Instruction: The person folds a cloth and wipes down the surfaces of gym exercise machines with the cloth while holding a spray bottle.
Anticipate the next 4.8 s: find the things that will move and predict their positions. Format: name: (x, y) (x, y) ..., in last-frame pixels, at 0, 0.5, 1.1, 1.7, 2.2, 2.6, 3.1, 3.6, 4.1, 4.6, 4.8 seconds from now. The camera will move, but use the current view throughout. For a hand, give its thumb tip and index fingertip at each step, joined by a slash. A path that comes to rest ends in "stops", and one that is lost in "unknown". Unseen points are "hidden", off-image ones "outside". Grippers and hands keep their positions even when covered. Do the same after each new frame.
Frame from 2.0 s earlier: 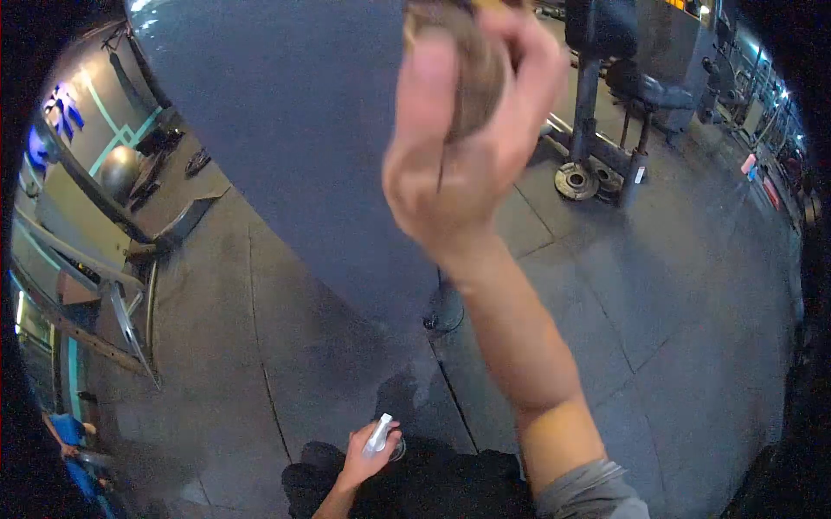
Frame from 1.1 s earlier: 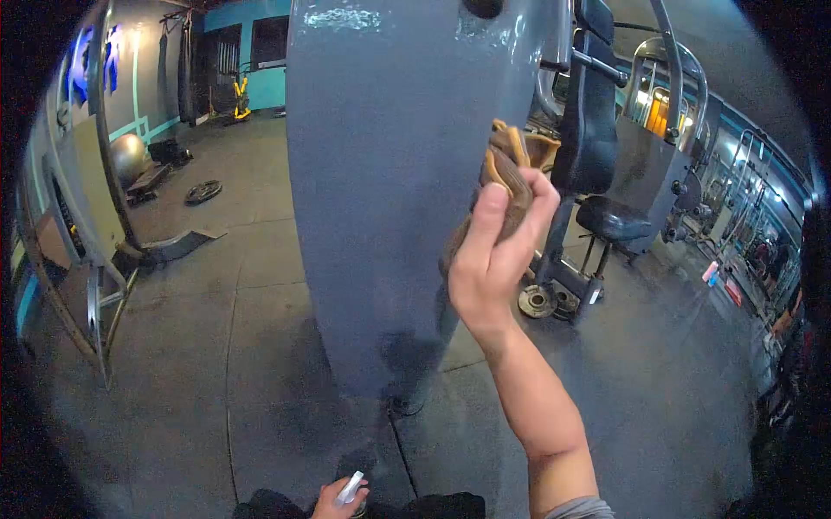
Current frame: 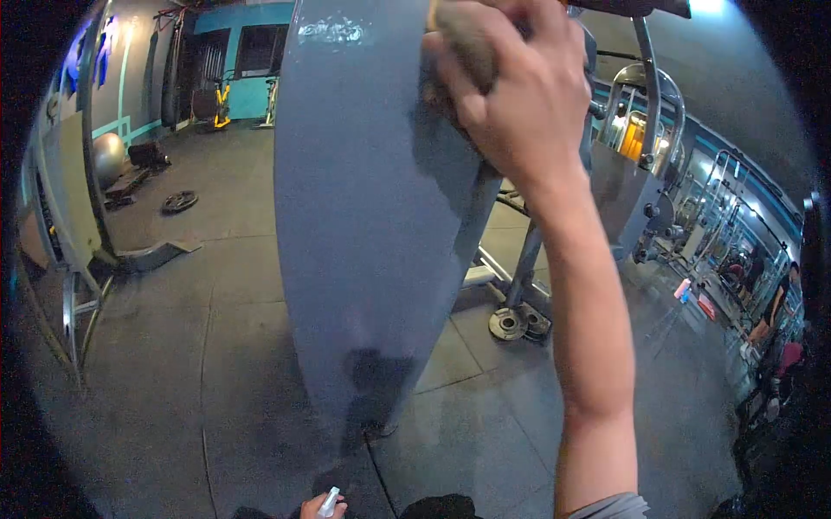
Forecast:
brown cleaning cloth: (470, 49) (567, 81) outside (616, 2) outside outside outside outside (458, 224) (428, 329) (415, 356)
clear spray bottle: (331, 505) (320, 504) (317, 502) (310, 505) (321, 505) (320, 496) (317, 497) (334, 500) outside stops
left hand: (342, 504)/(340, 498) (335, 507)/(331, 498) (329, 507)/(326, 497) (322, 511)/(317, 500) (334, 503)/(332, 495) (332, 502)/(327, 490) (331, 504)/(324, 490) (346, 495)/(339, 481) (326, 509)/(320, 503) stops
right hand: (452, 42)/(483, 12) (614, 46)/(579, 31) outside unknown

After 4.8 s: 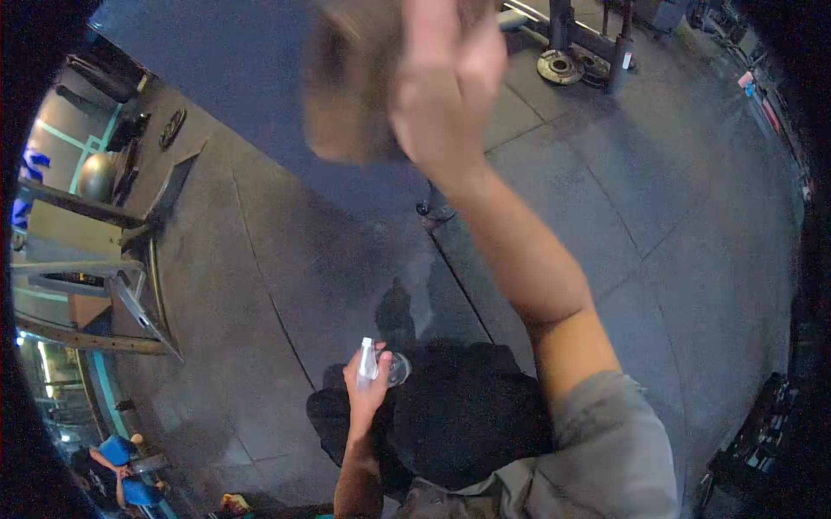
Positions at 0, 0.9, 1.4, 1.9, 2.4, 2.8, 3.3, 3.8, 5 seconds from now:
brown cleaning cloth: (361, 75) (441, 176) outside hidden hidden hidden hidden hidden hidden
clear spray bottle: (383, 367) (379, 367) (380, 367) (368, 360) (328, 351) (92, 287) hidden hidden hidden
left hand: (387, 353)/(381, 347) (384, 356)/(380, 350) (390, 356)/(386, 348) (382, 356)/(377, 342) (330, 329)/(325, 317) (76, 258)/(91, 236) unknown
right hand: (450, 7)/outside (452, 135)/(434, 134) outside unknown

